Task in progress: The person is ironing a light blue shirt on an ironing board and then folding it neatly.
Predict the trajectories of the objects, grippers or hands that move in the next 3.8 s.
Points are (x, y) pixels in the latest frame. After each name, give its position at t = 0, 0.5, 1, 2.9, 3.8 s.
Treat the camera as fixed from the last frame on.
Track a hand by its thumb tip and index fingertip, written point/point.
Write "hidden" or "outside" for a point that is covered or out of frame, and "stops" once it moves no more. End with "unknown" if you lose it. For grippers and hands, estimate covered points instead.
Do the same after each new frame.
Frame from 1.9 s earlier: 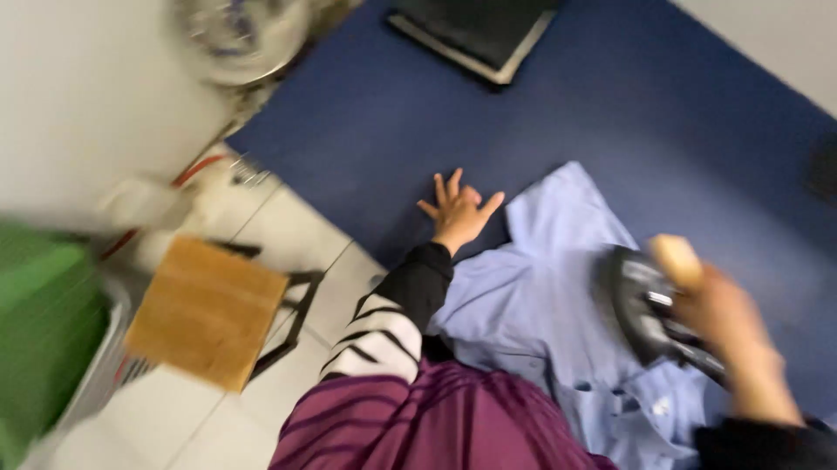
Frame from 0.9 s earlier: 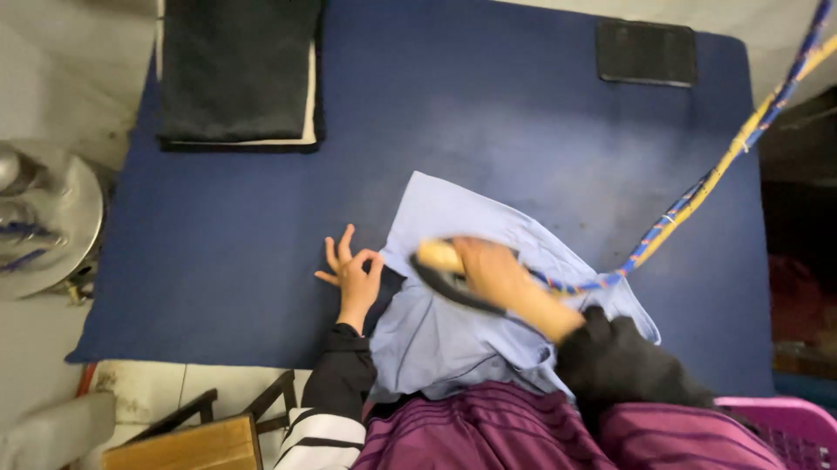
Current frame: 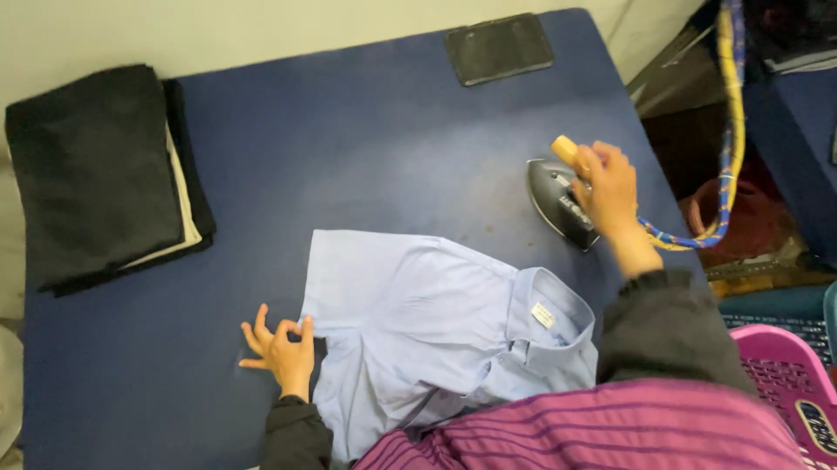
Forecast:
light blue shirt: (438, 333) (464, 345) (462, 329) (607, 233) (416, 256)
left hand: (307, 321)/(305, 341) (419, 261)/(432, 244) (333, 296)/(321, 307) outside (427, 255)/(431, 255)
right hand: (578, 186)/(580, 152) (584, 393)/(592, 379) (608, 377)/(613, 403) outside (444, 443)/(447, 410)

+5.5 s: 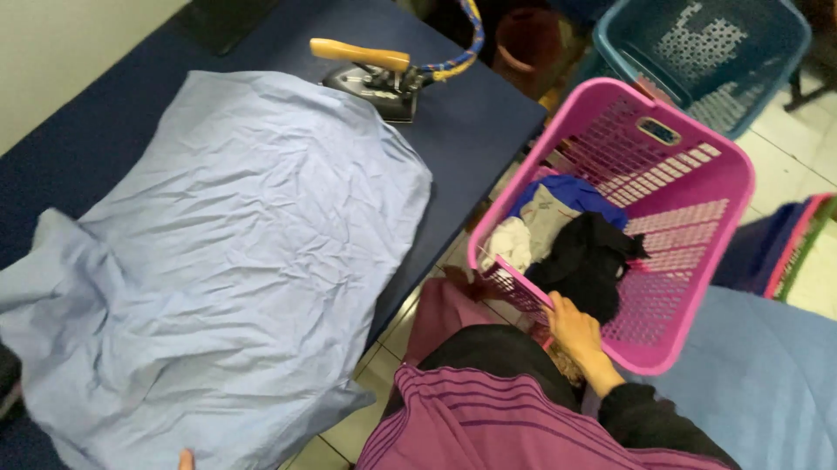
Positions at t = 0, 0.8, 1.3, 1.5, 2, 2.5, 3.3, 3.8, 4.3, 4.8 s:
light blue shirt: (229, 268) (276, 253) (286, 249) (279, 258) (275, 247) (256, 248) (255, 246) (248, 282) (224, 279) (214, 274)
steam iron with wooden handle: (373, 81) (373, 81) (373, 81) (373, 81) (373, 81) (373, 81) (358, 46) (227, 233) (224, 182) (323, 111)
pink laundry basket: (615, 222) (475, 206) stops
left hand: (204, 445)/(194, 437) outside (203, 436)/(181, 451) (108, 460)/outside (68, 389)/(77, 403) (44, 386)/(47, 387) (77, 414)/(42, 441) outside outside outside/(102, 466)
right hand: (544, 310)/(550, 301) (439, 155)/(446, 155) (425, 168)/(418, 153) (394, 89)/(393, 74) (301, 75)/(295, 66) (249, 75)/(257, 67) (356, 34)/(355, 24) (209, 224)/(194, 228) (200, 168)/(194, 160) (315, 94)/(309, 89)

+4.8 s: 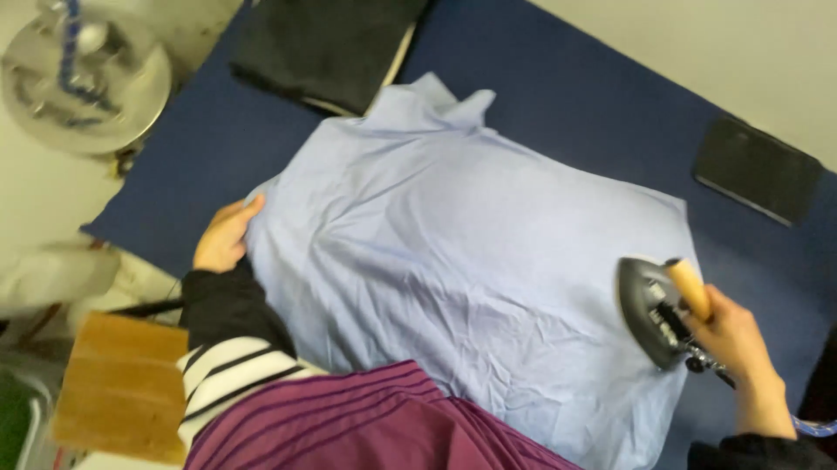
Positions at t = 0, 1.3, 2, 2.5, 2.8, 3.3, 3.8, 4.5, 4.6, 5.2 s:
light blue shirt: (464, 261) (460, 277) (463, 284) (452, 286) (450, 275) (454, 275) (460, 281) (476, 282) (480, 280) (486, 271)
steam iron with wooden handle: (660, 311) (638, 337) (504, 349) (351, 315) (343, 278) (459, 325) (675, 456) (416, 372) (391, 364) (332, 321)
left hand: (259, 197)/(269, 201) (235, 236)/(226, 252) (249, 281)/(251, 283) (256, 281)/(257, 283) (229, 283)/(233, 288) (254, 286)/(247, 287) (240, 317)/(222, 308) (234, 336)/(239, 335) (236, 336)/(240, 335) (245, 332)/(247, 331)
right hand: (686, 316)/(689, 304) (652, 346)/(662, 325) (522, 373)/(521, 342) (352, 324)/(341, 303) (334, 290)/(321, 269) (473, 343)/(481, 327) outside (422, 402)/(411, 375) (392, 394)/(377, 370) (334, 337)/(315, 315)

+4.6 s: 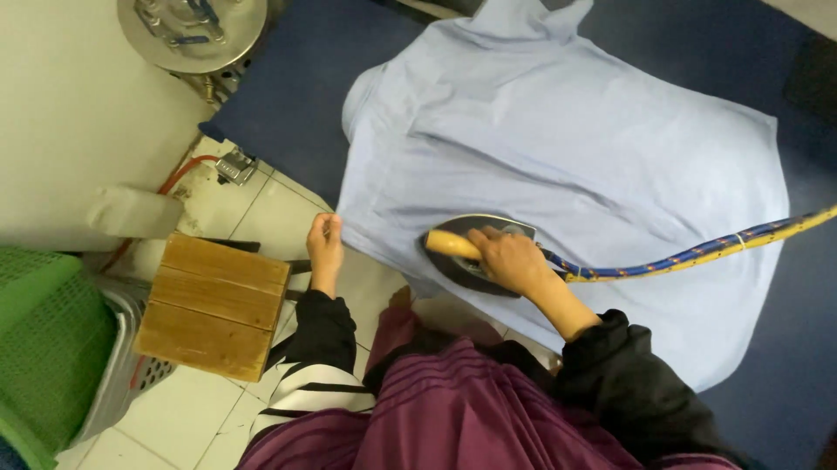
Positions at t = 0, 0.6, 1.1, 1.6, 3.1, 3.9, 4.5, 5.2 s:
light blue shirt: (562, 183) (566, 178) (540, 190) (550, 194) (588, 191) (581, 191) (519, 204) (544, 186)
steam iron with wooden handle: (477, 252) (425, 205) (606, 279) (776, 337) hidden (812, 291) stops
left hand: (336, 216)/(337, 219) (340, 218)/(340, 220) (336, 217)/(336, 222) (355, 146)/(330, 134) (373, 118)/(361, 96) (362, 113)/(346, 89) unknown
right hand: (488, 264)/(473, 243) (435, 208)/(418, 189) (636, 284)/(644, 276) (815, 353)/(833, 350) unknown

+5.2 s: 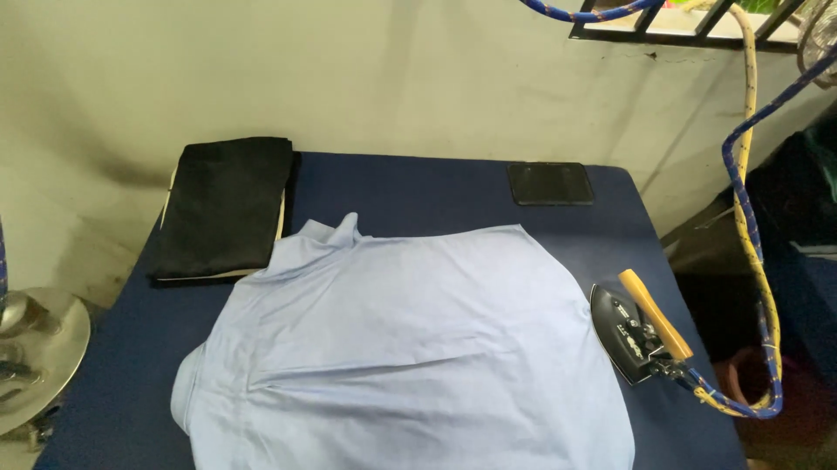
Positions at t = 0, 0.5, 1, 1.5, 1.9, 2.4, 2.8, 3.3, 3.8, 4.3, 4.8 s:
light blue shirt: (406, 351) (407, 335) (414, 336) (410, 334) (400, 328) (405, 325) (404, 327) (404, 323) (421, 332) (400, 339) (398, 336)
steam iron with wooden handle: (634, 329) (634, 329) (634, 329) (634, 329) (634, 329) (634, 329) (634, 329) (634, 329) (649, 320) (401, 345) (368, 347)

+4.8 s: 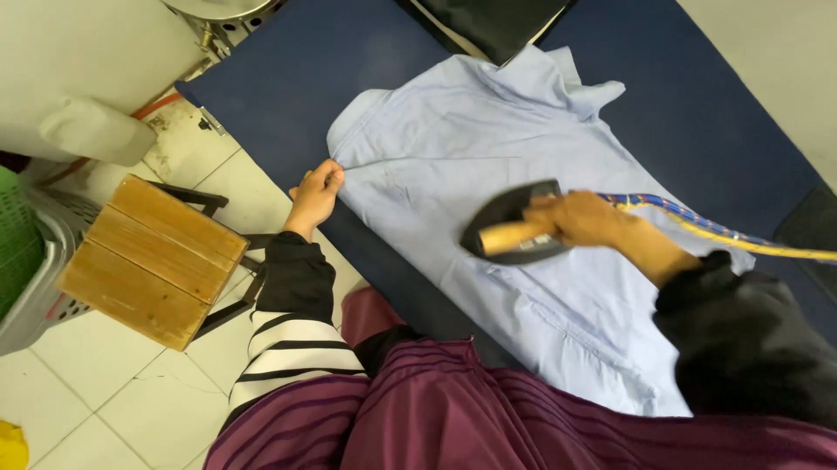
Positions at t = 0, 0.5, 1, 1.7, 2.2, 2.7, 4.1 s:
steam iron with wooden handle: (517, 226) (577, 176) (617, 170) stops
left hand: (339, 171)/(343, 176) (343, 171)/(343, 172) (449, 153)/(435, 195) (442, 166)/(438, 158) (470, 189)/(467, 165) (335, 175)/(322, 183) (528, 312)/(548, 284)
right hand: (559, 228)/(529, 217) (605, 184)/(611, 162) (465, 280)/(466, 270) (516, 268)/(511, 248) (465, 279)/(470, 243) (469, 303)/(472, 267) (667, 456)/(678, 469)

